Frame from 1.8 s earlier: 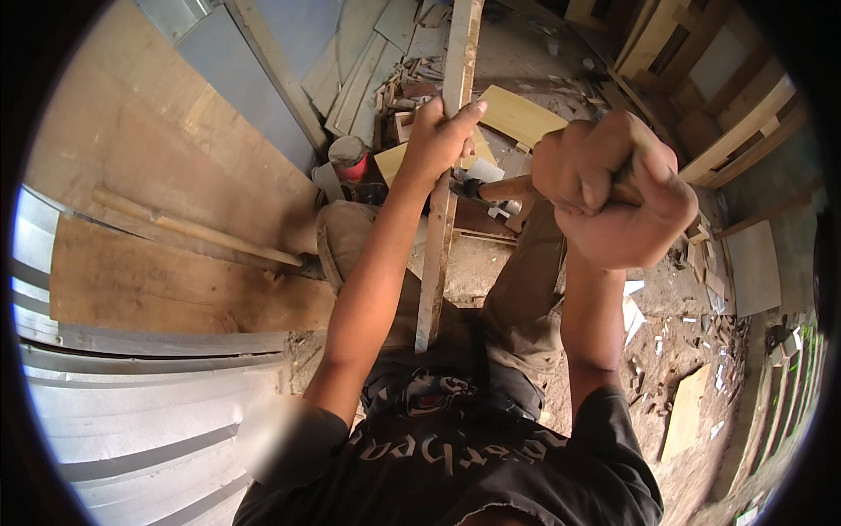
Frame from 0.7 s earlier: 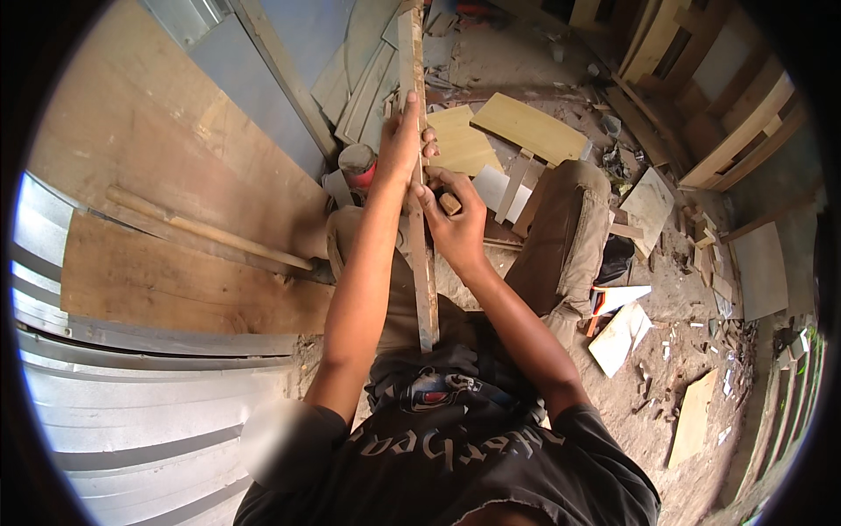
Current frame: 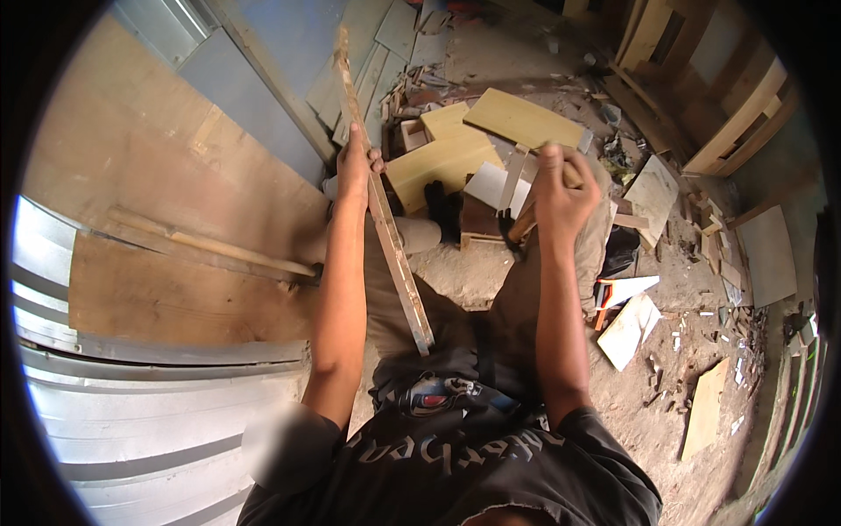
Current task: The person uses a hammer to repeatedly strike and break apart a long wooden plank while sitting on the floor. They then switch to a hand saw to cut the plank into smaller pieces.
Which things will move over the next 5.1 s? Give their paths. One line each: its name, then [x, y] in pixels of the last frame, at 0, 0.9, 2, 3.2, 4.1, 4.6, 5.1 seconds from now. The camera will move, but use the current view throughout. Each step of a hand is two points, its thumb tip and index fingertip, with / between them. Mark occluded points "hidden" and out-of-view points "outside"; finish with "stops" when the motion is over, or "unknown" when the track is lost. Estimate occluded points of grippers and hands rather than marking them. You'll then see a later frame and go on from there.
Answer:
long narrow wooden plank: [372, 184] [406, 150] [388, 138] [378, 182] [374, 160] [388, 152] [383, 156]
claw hammer with wooden handle: [534, 210] [520, 187] [487, 150] [451, 141] [452, 133] [458, 138] [454, 141]
left hand: [358, 123]/[374, 141] [386, 88]/[411, 119] [364, 98]/[392, 116] [348, 112]/[372, 123] [341, 77]/[366, 97] [365, 77]/[395, 93] [360, 72]/[386, 95]
right hand: [543, 148]/[537, 157] [649, 52]/[572, 86] [624, 110]/[584, 101] [588, 100]/[550, 101] [617, 70]/[571, 37] [614, 62]/[583, 87] [593, 59]/[581, 99]

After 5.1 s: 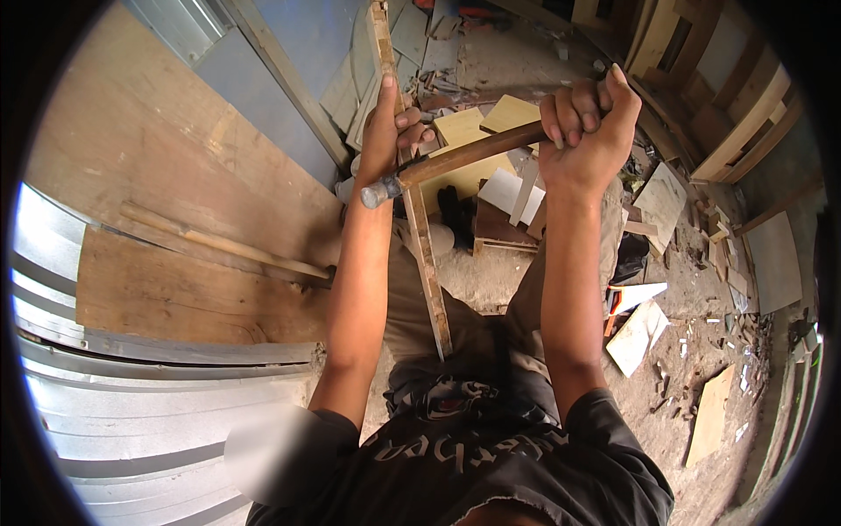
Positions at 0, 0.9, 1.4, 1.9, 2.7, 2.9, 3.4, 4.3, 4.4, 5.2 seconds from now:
long narrow wooden plank: [406, 160] [395, 165] [366, 151] [367, 145] [404, 134] [407, 130] [418, 134] [411, 137] [413, 136] [423, 86]
claw hammer with wooden handle: [484, 149] [540, 192] [520, 296] [511, 220] [492, 171] [481, 155] [488, 189] [493, 154] [496, 154] [531, 173]
left hand: [384, 76]/[409, 100] [382, 89]/[397, 104] [318, 65]/[353, 91] [319, 46]/[356, 83] [365, 37]/[410, 69] [374, 36]/[410, 69] [399, 37]/[422, 74] [411, 38]/[419, 73] [412, 38]/[419, 75] outside
right hand: [617, 74]/[605, 112] [623, 125]/[621, 160] [560, 212]/[536, 242] [573, 130]/[549, 162] [521, 90]/[501, 107] [510, 88]/[489, 103] [488, 131]/[487, 139] [568, 99]/[533, 103] [574, 96]/[536, 98] [577, 94]/[534, 102]

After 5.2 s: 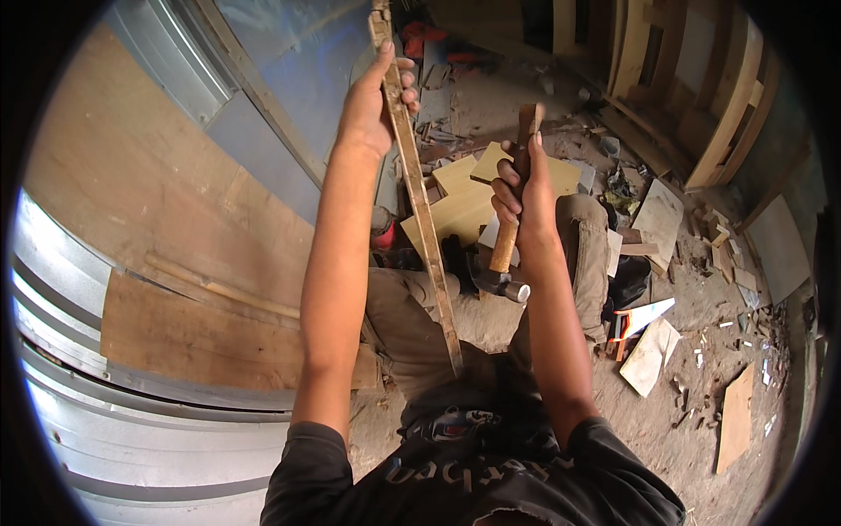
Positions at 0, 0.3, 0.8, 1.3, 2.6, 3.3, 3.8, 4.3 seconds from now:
long narrow wooden plank: [409, 151] [343, 160] [371, 201] [407, 233] [551, 239] [561, 238] [552, 232] [544, 229]
claw hammer with wooden handle: [511, 217] [524, 233] [543, 239] [550, 266] [595, 281] [630, 257] [592, 217] [578, 212]
left hand: [387, 46]/[406, 67] [318, 70]/[312, 84] [385, 169]/[385, 187] [366, 200]/[370, 214] [523, 280]/[514, 282] [571, 252]/[544, 233] [556, 246]/[536, 228] [552, 241]/[524, 226]
right hand: [544, 138]/[507, 151] [558, 149]/[536, 164] [581, 173]/[551, 191] [563, 222]/[563, 247] [590, 249]/[594, 246] [693, 187]/[647, 207] [601, 113]/[590, 155] [574, 106]/[568, 151]

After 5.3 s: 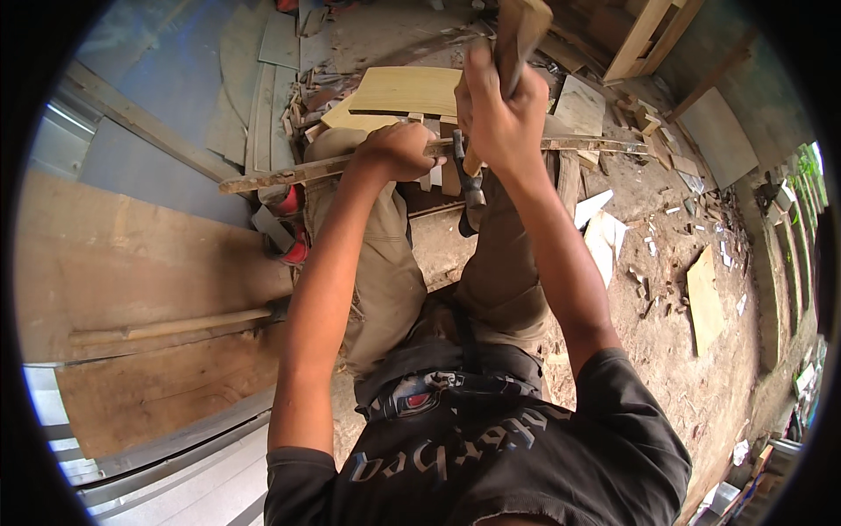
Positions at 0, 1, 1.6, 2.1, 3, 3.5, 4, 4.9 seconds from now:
long narrow wooden plank: [440, 146] [438, 147] [434, 146] [435, 145] [432, 145] [407, 135] [424, 130] [362, 164]
claw hammer with wooden handle: [484, 131] [532, 198] [410, 94] [441, 112] [446, 112] [562, 104] [497, 98] [603, 112]
left hand: [439, 163]/[427, 150] [427, 168]/[424, 156] [422, 161]/[417, 154] [429, 161]/[424, 149] [422, 160]/[417, 155] [424, 152]/[405, 152] [428, 150]/[406, 151] [398, 172]/[392, 179]
right hand: [471, 49]/[474, 87] [564, 152]/[533, 186] [373, 58]/[417, 110] [375, 15]/[405, 76] [455, 39]/[434, 102] [653, 77]/[610, 104] [460, 111]/[474, 98] [557, 2]/[557, 10]

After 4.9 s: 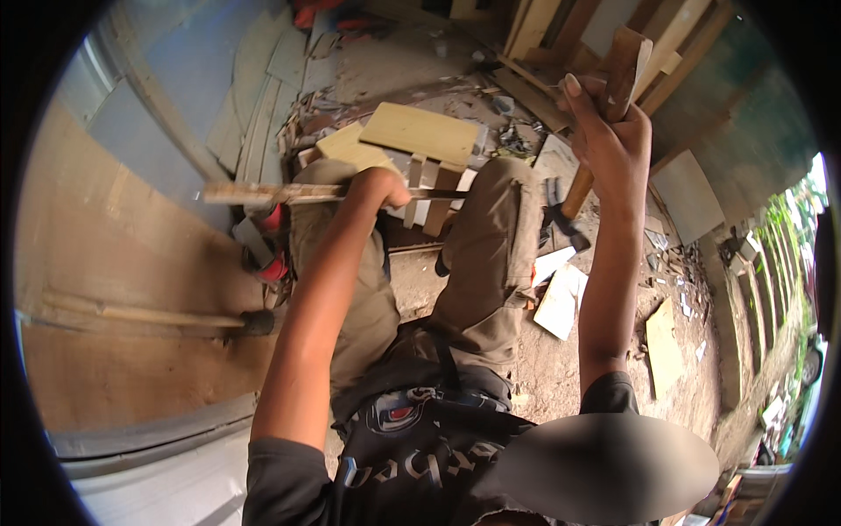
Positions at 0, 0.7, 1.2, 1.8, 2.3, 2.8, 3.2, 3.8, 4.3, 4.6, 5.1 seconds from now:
long narrow wooden plank: [361, 192] [379, 202] [367, 81] [275, 12] [339, 72] [431, 223] [428, 187] [473, 212] [479, 222] [492, 208] [482, 204]
claw hammer with wooden handle: [587, 171] [669, 185] [620, 220] [447, 145] [526, 145] [551, 175] [623, 215] [566, 205] [530, 196] [548, 189] [554, 190]
left hand: [394, 205]/[386, 211] [404, 219]/[374, 198] [388, 53]/[368, 91] [234, 4]/[286, 9] [339, 89]/[354, 115] [400, 258]/[390, 251] [437, 204]/[418, 208] [487, 231]/[478, 228] [483, 240]/[473, 240] [486, 224]/[486, 209] [482, 211]/[486, 196]
right hand: [569, 84]/[566, 88] [669, 157]/[663, 159] [655, 166]/[624, 172] [406, 154]/[440, 121] [502, 146]/[520, 142] [538, 188]/[557, 170] [660, 160]/[631, 167] [611, 125]/[558, 161] [536, 111]/[510, 159] [583, 91]/[547, 141] [607, 136]/[566, 148]

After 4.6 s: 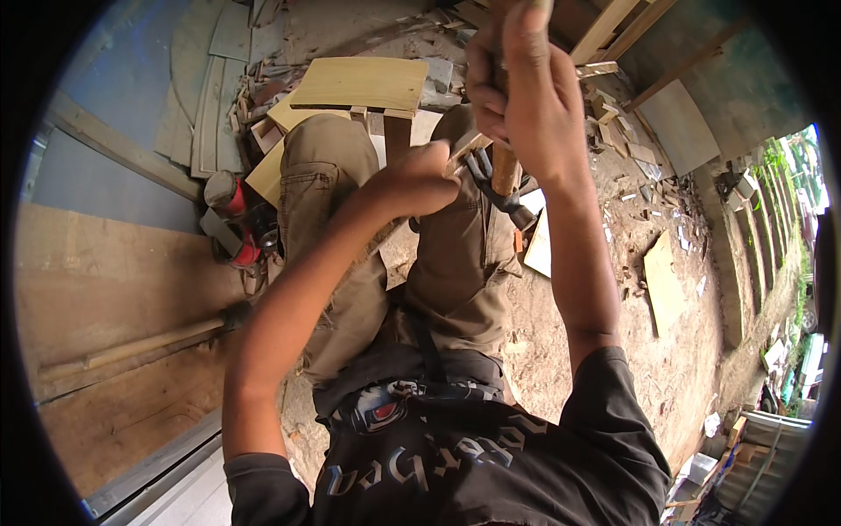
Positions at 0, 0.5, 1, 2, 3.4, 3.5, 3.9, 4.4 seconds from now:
long narrow wooden plank: [451, 160] [439, 156] [442, 164] [426, 154] [420, 155] stops
claw hammer with wooden handle: [507, 145] [521, 139] [525, 109] [502, 127] [510, 110] [507, 111] [503, 103] [496, 115]
left hand: [444, 181]/[444, 162] [441, 164]/[444, 145] [441, 175]/[434, 166] [438, 167]/[434, 152] [443, 164]/[432, 154] [442, 162]/[430, 152] [419, 169]/[399, 165] [414, 168]/[397, 157]
right hand: outside/[498, 72] [592, 60]/[534, 79] [571, 12]/[563, 63] [518, 29]/[517, 78] [530, 79]/[498, 116] [526, 78]/[496, 116] [517, 74]/[492, 109] [488, 94]/[475, 121]

